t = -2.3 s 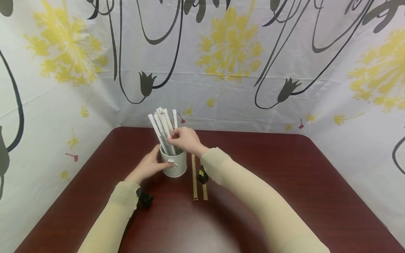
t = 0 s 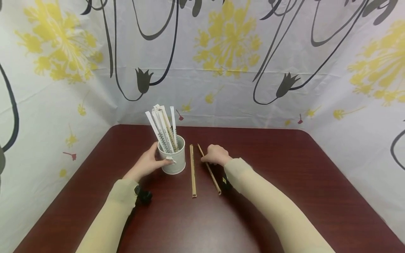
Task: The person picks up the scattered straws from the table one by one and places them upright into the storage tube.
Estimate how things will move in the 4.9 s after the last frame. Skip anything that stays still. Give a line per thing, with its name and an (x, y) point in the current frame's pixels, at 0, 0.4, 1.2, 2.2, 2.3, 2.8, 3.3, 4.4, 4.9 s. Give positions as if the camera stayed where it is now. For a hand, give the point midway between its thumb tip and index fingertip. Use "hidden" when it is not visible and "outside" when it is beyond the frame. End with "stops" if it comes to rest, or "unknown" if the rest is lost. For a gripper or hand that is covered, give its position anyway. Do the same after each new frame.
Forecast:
brown paper-wrapped straw: (209, 169) (214, 152) (193, 110) (173, 133) (174, 133) (178, 133) stops
brown paper-wrapped straw: (193, 171) (193, 171) (193, 171) (193, 171) (193, 171) (193, 171) (192, 171) (206, 165) (217, 141)
right hand: (210, 161) (217, 142) (197, 107) (180, 136) (180, 136) (194, 136) (197, 162) (207, 156) (221, 134)

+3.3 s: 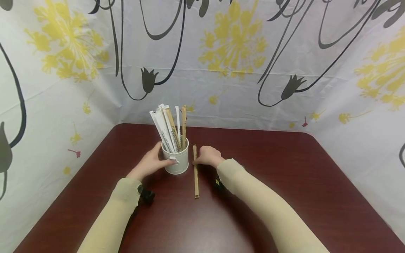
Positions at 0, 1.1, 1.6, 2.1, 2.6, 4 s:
white metal cup: (177, 160) (177, 160) (177, 160) (177, 160) (177, 160) (195, 160)
brown paper-wrapped straw: (184, 132) (184, 132) (184, 132) (184, 132) (184, 132) (205, 132)
brown paper-wrapped straw: (196, 171) (210, 166) (222, 141) (202, 109) (177, 121) (199, 132)
left hand: (175, 151) (175, 151) (175, 151) (175, 152) (175, 151) (195, 151)
right hand: (201, 162) (211, 157) (226, 135) (204, 107) (181, 122) (235, 141)

